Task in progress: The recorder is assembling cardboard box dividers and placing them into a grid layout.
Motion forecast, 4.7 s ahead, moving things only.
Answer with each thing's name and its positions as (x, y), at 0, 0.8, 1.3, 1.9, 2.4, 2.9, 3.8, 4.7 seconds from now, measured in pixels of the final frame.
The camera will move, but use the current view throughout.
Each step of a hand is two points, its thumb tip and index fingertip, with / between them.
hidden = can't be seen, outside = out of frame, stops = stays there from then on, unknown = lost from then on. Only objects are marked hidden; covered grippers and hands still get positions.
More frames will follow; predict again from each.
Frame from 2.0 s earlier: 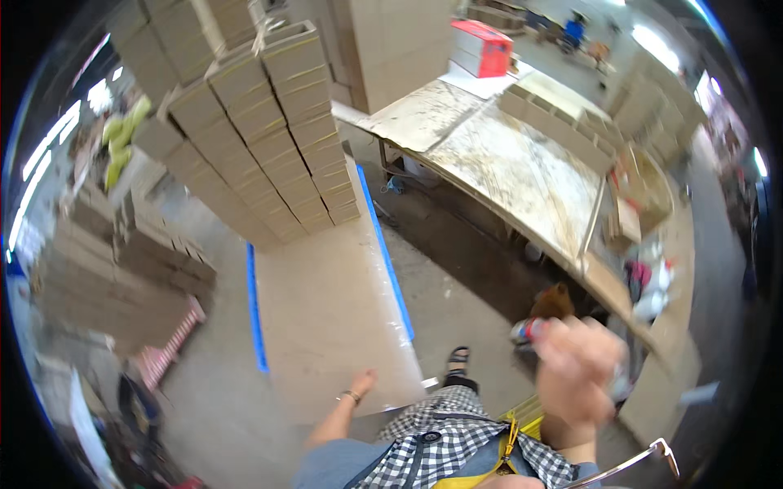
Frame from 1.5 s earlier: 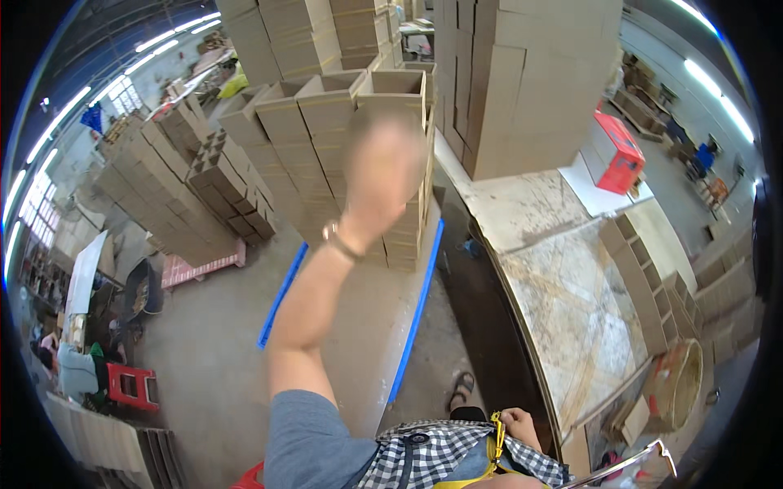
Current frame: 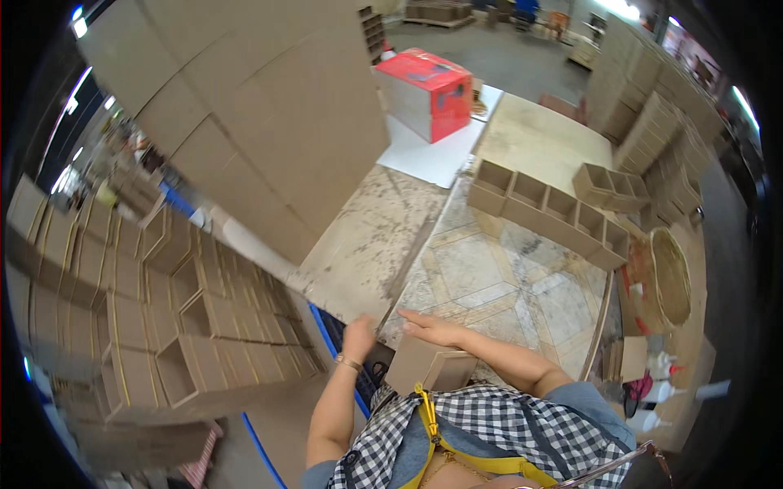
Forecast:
open brown cardboard box: (428, 367) (503, 330) (607, 277) (603, 262) hidden hidden (603, 272) (603, 272)
open brown cardboard box: hidden hidden hidden hidden (184, 384) (194, 367) (411, 295) (428, 342)
open brown cardboard box: hidden hidden hidden hidden (197, 426) (197, 426) (451, 316) (475, 346)
bunch of yellow rubber bands: (382, 339) (477, 365) (440, 356) (391, 376) hidden hidden hidden hidden
left hand: (369, 325)/(370, 323) (463, 371)/(459, 368) (437, 351)/(438, 351) (386, 359)/(388, 369) (168, 384)/(151, 381) (209, 390)/(202, 393) (421, 327)/(409, 332) (427, 375)/(419, 373)
right hand: (406, 324)/(400, 316) (517, 292)/(517, 307) (587, 299)/(587, 296) (592, 281)/(593, 279) (465, 316)/(460, 309) (424, 319)/(422, 317) (467, 334)/(465, 254) (466, 301)/(462, 307)

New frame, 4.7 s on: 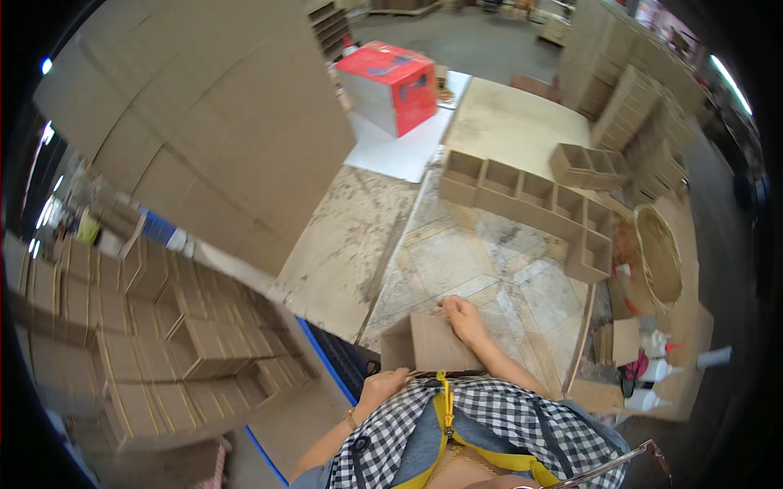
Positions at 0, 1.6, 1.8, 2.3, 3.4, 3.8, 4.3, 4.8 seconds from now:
open brown cardboard box: (410, 345) (399, 300) (412, 302) (427, 352) (431, 351) (444, 328) (489, 303) (554, 271)
open brown cardboard box: (455, 348) (481, 316) stops
bunch of yellow rubber bands: hidden hidden hidden hidden hidden (429, 385) (453, 362) hidden
left hand: (412, 378)/(404, 377) (404, 322)/(399, 324) (396, 323)/(394, 324) (392, 341)/(388, 338) (402, 360)/(402, 348) (425, 373)/(428, 369) (450, 363)/(440, 363) (405, 338)/(401, 342)
right hand: (445, 299)/(443, 305) (462, 300)/(466, 283) (424, 308)/(422, 286) (399, 326)/(410, 329) (440, 310)/(447, 320) (467, 300)/(474, 309) (497, 297)/(509, 303) (585, 227)/(564, 240)

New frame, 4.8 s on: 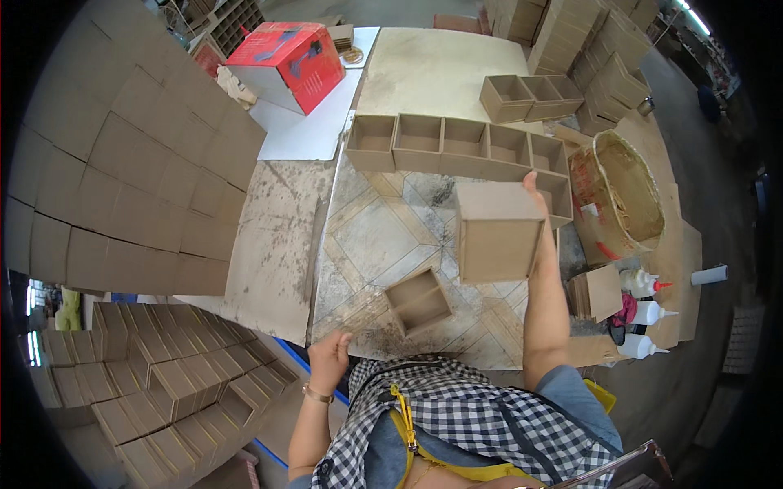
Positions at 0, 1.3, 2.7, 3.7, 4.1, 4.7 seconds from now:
open brown cardboard box: (499, 231) (506, 192) stops
open brown cardboard box: (417, 302) (417, 302) (425, 340) (414, 315) (448, 198) (459, 187)
bunch of yellow rubber bands: hidden (343, 375) hidden (391, 344) (378, 380) hidden
left hand: (346, 336)/(343, 340) (340, 365)/(337, 379) (389, 314)/(387, 311) (388, 351)/(389, 345) (372, 370)/(372, 368) (370, 364)/(368, 363)
right hand: (530, 173)/(507, 190) (497, 210)/(496, 204) (402, 334)/(399, 300) (400, 298)/(418, 297) (464, 181)/(464, 190) (454, 208)/(446, 204)

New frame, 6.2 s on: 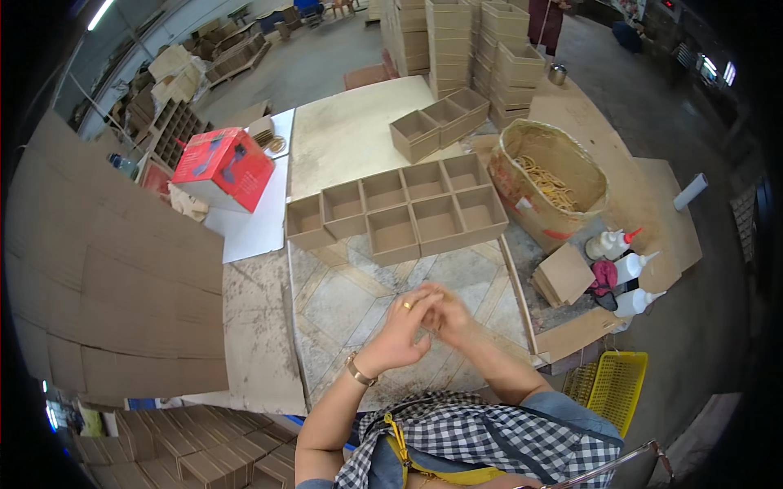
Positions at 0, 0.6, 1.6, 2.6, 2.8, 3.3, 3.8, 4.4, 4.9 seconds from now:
open brown cardboard box: hidden hidden (336, 351) (406, 432) (425, 435) (394, 442) (421, 368) (437, 363) (432, 347)
left hand: (428, 332)/(437, 302) (352, 377)/(356, 371) (421, 437)/(418, 433) (393, 459)/(374, 451) (408, 473)/(393, 467) outside (306, 408)/(315, 416) (419, 359)/(417, 344) (431, 376)/(430, 367)
right hand: (438, 295)/(427, 286) (524, 166)/(530, 160) (358, 360)/(334, 356) (387, 427)/(384, 428) (405, 442)/(404, 438) (350, 447)/(369, 434) (446, 333)/(441, 333) (462, 341)/(462, 328) (445, 313)/(452, 325)

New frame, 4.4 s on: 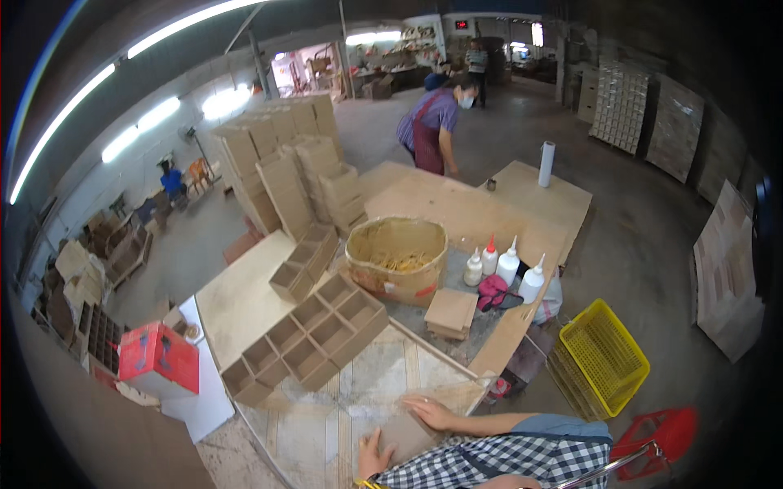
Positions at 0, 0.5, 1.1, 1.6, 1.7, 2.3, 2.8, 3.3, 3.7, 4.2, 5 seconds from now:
open brown cardboard box: (407, 436) (388, 426) (309, 421) (282, 387) stops
open brown cardboard box: hidden hidden hidden hidden hidden hidden hidden hidden outside outside (271, 472)
left hand: (389, 442)/(379, 432) (402, 445)/(396, 440) outside outside outside outside outside unknown
right hand: (412, 409)/(405, 400) (378, 396)/(392, 402) (292, 406)/(308, 401) (302, 393)/(299, 389) (304, 389)/(300, 387) (288, 406)/(271, 394) unknown

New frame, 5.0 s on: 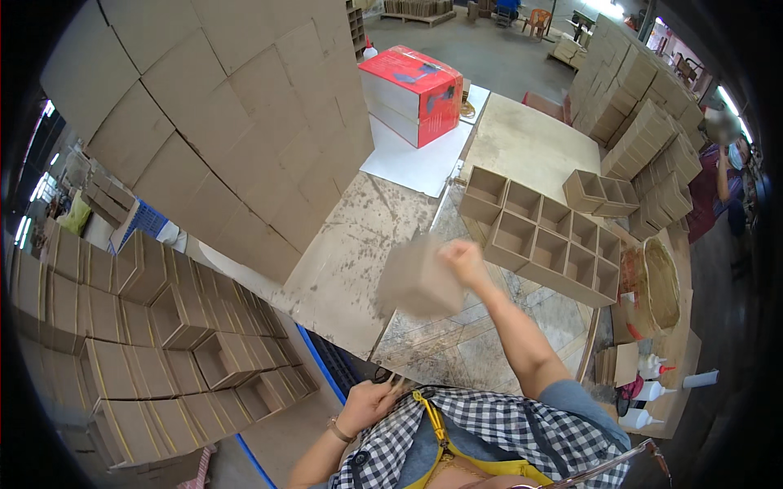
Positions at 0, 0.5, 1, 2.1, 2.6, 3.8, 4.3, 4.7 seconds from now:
open brown cardboard box: (422, 279) (472, 224) stops
open brown cardboard box: (223, 361) (223, 361) (223, 361) (223, 361) (220, 357) (347, 362) (335, 313) (356, 295)
nested brown cardboard boxes: hidden hidden hidden hidden (245, 368) (412, 372) (497, 372) (515, 356)
bunch of yellow rubber bands: (394, 384) (388, 386) (401, 363) hidden hidden hidden hidden hidden
left hand: (397, 392)/(392, 395) (381, 385)/(372, 393) (400, 358)/(398, 368) (302, 366)/(296, 355) (244, 371)/(229, 360) (357, 393)/(347, 390) (347, 328)/(342, 327) (441, 339)/(444, 309)
right hand: (438, 257)/(449, 260) (468, 243)/(470, 240) (433, 331)/(424, 291) (568, 284)/(571, 278) (423, 343)/(420, 339) (393, 307)/(398, 316) (521, 332)/(503, 335) (528, 328)/(524, 320)

